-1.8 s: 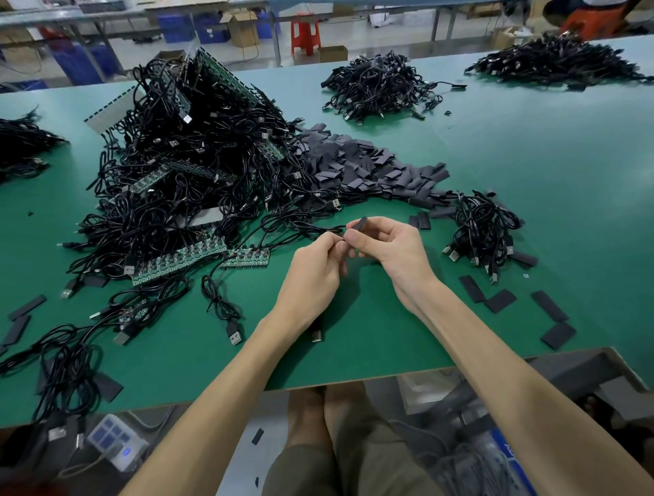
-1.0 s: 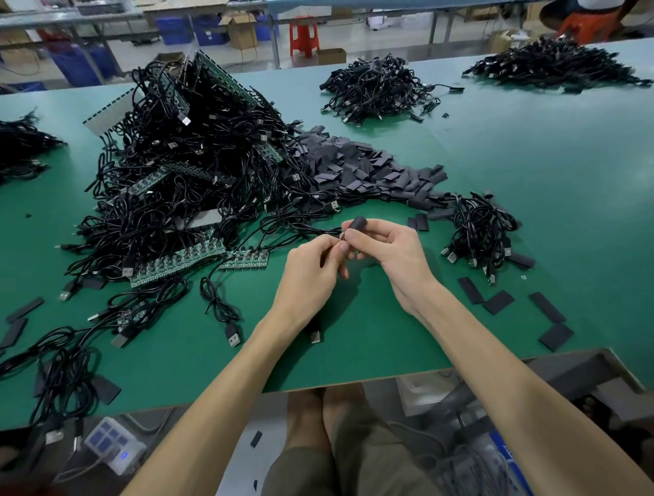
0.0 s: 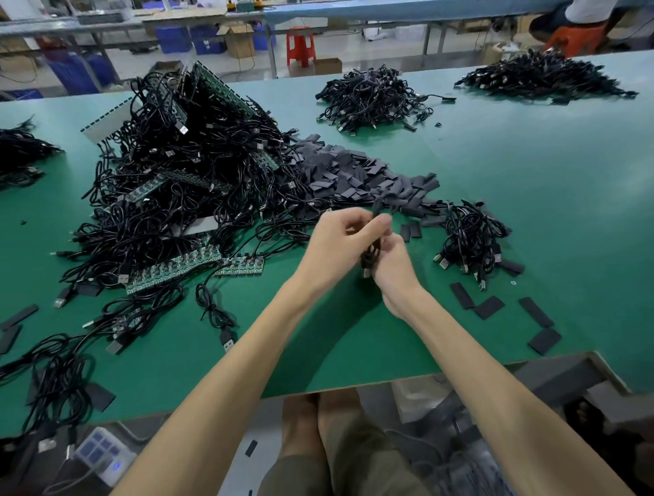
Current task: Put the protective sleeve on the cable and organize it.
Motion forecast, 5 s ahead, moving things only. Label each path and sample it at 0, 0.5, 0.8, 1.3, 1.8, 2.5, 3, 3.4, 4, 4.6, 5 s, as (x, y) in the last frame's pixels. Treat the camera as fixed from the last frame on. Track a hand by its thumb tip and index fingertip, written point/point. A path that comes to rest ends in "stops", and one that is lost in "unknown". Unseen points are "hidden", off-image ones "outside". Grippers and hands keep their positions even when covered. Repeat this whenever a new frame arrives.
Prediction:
small circuit board panel with cables: (240, 266) (240, 266) (229, 268) (325, 281) (318, 275) (308, 266) (307, 265) (292, 261) (261, 268) (231, 274) (231, 274)
bundled black USB cable: hidden hidden hidden hidden hidden (342, 230) (338, 230) (337, 229) (338, 234) (347, 269) (339, 281)
left hand: (384, 217)/(384, 237) (375, 224)/(391, 214) (283, 243)/(275, 237) (337, 283)/(320, 250) (326, 265)/(314, 272) (317, 265)/(310, 269) (316, 262)/(306, 270) (303, 257)/(295, 266) (235, 278)/(256, 251) (347, 236)/(357, 268) (349, 236)/(354, 262)
right hand: (366, 244)/(351, 243) (364, 237)/(349, 231) (352, 237)/(339, 240) (353, 239)/(343, 235) (348, 241)/(339, 236) (327, 267)/(331, 263) (327, 263)/(332, 262) (331, 258)/(332, 254) (372, 223)/(376, 222) (371, 225)/(370, 227) (354, 234)/(350, 233)

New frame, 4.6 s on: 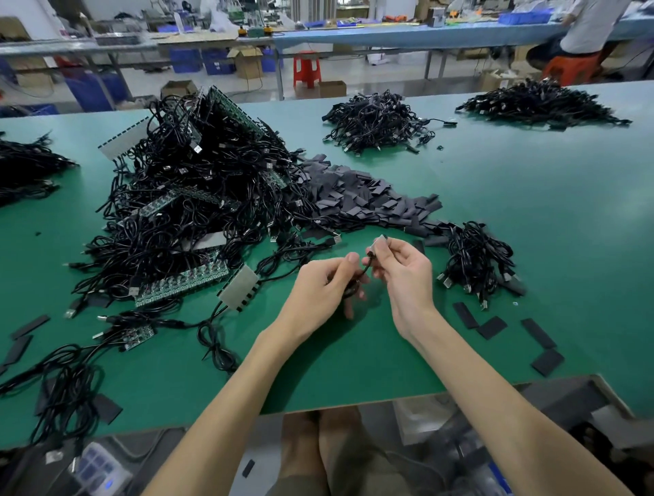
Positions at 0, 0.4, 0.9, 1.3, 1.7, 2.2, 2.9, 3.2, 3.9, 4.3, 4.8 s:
bundled black USB cable: (353, 285) (345, 296) (311, 302) stops
dark gray protective sleeve: (418, 246) (418, 246) (381, 257) (354, 265) (349, 268) (342, 270) (341, 267) (364, 252) (363, 257) (364, 260) (361, 263)
left hand: (354, 253)/(362, 285) (355, 253)/(359, 279) (328, 265)/(330, 281) (330, 267)/(332, 281) (333, 269)/(334, 281) (328, 268)/(325, 274) (324, 267)/(327, 281) (319, 265)/(328, 283) (318, 265)/(326, 282) (317, 265)/(325, 281) (311, 267)/(317, 277)
right hand: (376, 243)/(375, 245) (359, 251)/(355, 250) (361, 263)/(387, 243) (354, 270)/(365, 246) (355, 270)/(352, 266) (358, 261)/(351, 268) (332, 277)/(331, 266) (357, 256)/(355, 251) (355, 258)/(355, 255) (353, 259)/(351, 254) (354, 265)/(350, 259)

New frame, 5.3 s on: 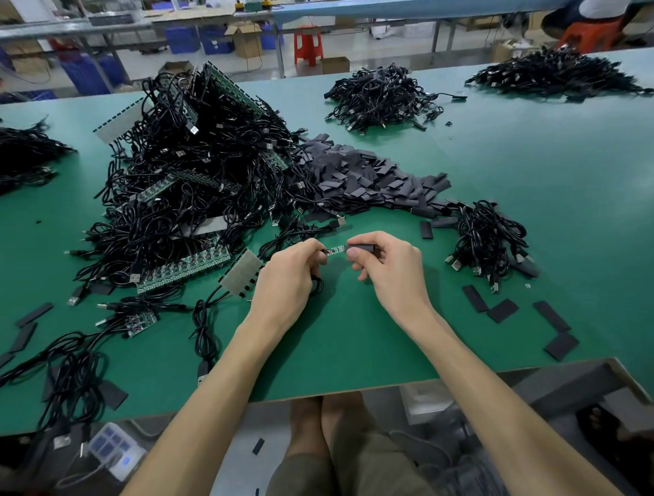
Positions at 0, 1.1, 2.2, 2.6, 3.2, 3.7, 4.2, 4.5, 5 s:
dark gray protective sleeve: (362, 248) (354, 255) (351, 256) (351, 259) (351, 260) (350, 262) (351, 260) (349, 262) (347, 264)
left hand: (306, 259)/(322, 262) (328, 257)/(338, 258) (331, 256)/(337, 257) (333, 262)/(329, 267) (328, 259)/(331, 269) (324, 261)/(330, 269) (327, 262)/(334, 268) (325, 263)/(329, 274) (322, 265)/(327, 275)
right hand: (353, 253)/(349, 245) (346, 261)/(341, 250) (341, 259)/(336, 255) (342, 262)/(337, 259) (342, 263)/(336, 261) (338, 267)/(333, 261) (342, 266)/(336, 259) (339, 270)/(334, 261) (335, 273)/(332, 263)

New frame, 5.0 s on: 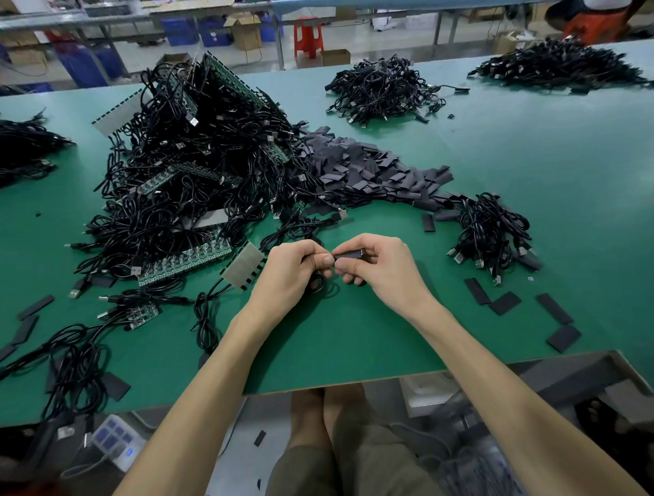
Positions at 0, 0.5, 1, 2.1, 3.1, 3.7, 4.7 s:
bundled black USB cable: (317, 282) (318, 283) (319, 283) (322, 282) (321, 283) (331, 270) (370, 320)
dark gray protective sleeve: (349, 256) (350, 253) (351, 252) (349, 247) (349, 245) (372, 233) (341, 245)
left hand: (324, 257)/(329, 267) (322, 256)/(328, 266) (315, 257)/(325, 262) (309, 261)/(324, 262) (328, 254)/(328, 261) (329, 243)/(347, 249) (332, 250)/(343, 243)
right hand: (338, 265)/(335, 255) (341, 261)/(336, 252) (341, 260)/(340, 251) (341, 255)/(343, 248) (344, 245)/(344, 244) (380, 217)/(370, 225) (341, 248)/(333, 249)

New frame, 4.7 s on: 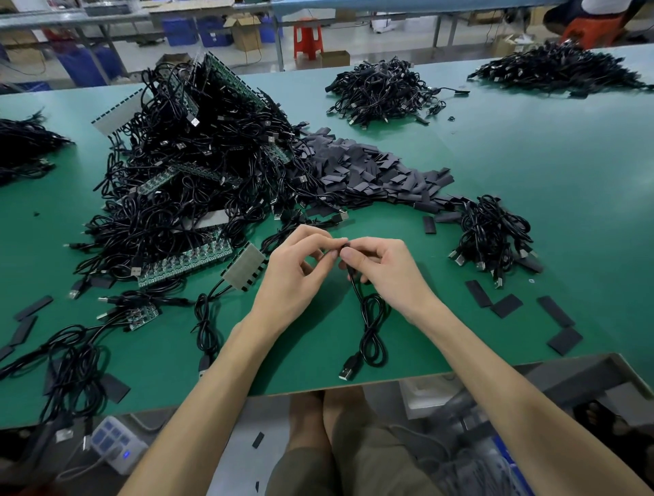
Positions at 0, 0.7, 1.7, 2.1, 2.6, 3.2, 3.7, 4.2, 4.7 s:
small circuit board panel with cables: (244, 267) (244, 267) (244, 267) (244, 267) (244, 267) (278, 260) (307, 254) (330, 251) (326, 256)
bundled black USB cable: (372, 322) (385, 318) (384, 311) (378, 288) (414, 238) (440, 262) stops
dark gray protective sleeve: (342, 246) (327, 247) (330, 237) (381, 207) (421, 166) (431, 225) stops
left hand: (334, 252)/(345, 244) (318, 241)/(319, 244) (324, 242)/(327, 248) (366, 269)/(361, 286) (425, 208)/(409, 226) (282, 241)/(266, 226) (314, 257)/(307, 260) (328, 257)/(326, 252) (334, 253)/(331, 253)
right hand: (343, 250)/(334, 251) (335, 258)/(332, 260) (331, 256)/(330, 274) (370, 222)/(360, 240) (393, 229)/(382, 235) (377, 230)/(364, 232) (369, 232)/(366, 222) (344, 259)/(349, 258) (344, 256)/(348, 258)

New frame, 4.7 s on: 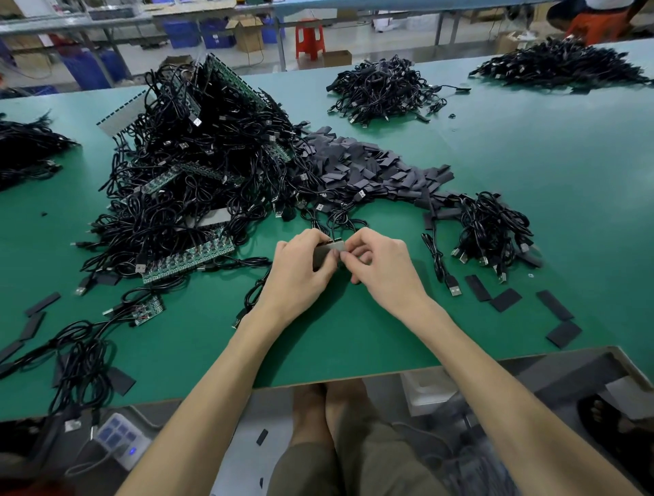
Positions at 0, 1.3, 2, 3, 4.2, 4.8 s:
small circuit board panel with cables: (326, 253) hidden (273, 258) stops
bundled black USB cable: (346, 220) (358, 251) (332, 315) stops
handful of dark gray sleeves: hidden hidden (380, 186) (382, 180) (356, 188) (358, 212)
left hand: (335, 249)/(331, 249) (267, 261)/(284, 227) (321, 229)/(343, 266) (343, 255)/(333, 265) (344, 253)/(328, 266) (338, 258)/(330, 267)
right hand: (344, 253)/(348, 254) (402, 210)/(399, 214) (351, 238)/(353, 237) (364, 200)/(379, 167) (342, 195)/(346, 186) (348, 229)/(349, 216)

